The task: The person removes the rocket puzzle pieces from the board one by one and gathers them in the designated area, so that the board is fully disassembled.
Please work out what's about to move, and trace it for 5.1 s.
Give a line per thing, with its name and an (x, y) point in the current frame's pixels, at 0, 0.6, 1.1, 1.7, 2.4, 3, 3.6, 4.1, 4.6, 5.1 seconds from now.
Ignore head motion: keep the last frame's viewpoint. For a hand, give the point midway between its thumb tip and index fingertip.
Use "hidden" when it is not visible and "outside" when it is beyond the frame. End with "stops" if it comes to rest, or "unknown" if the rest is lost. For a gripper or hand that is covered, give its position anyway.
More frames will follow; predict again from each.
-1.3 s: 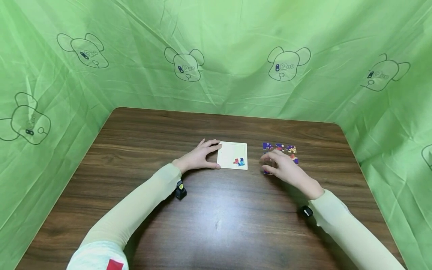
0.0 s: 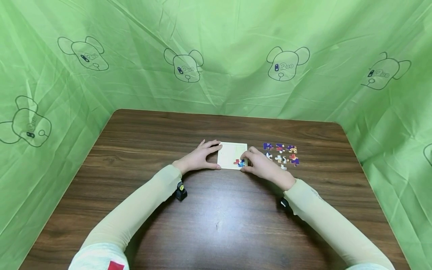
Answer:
red and blue puzzle piece: (240, 163) (239, 162) (239, 162) (237, 163) (238, 166) (245, 167) (272, 170) (291, 171) (296, 172) (296, 173)
right hand: (240, 165) (241, 165) (240, 165) (237, 168) (238, 169) (244, 168) (272, 172) (292, 172) (298, 175) (299, 175)

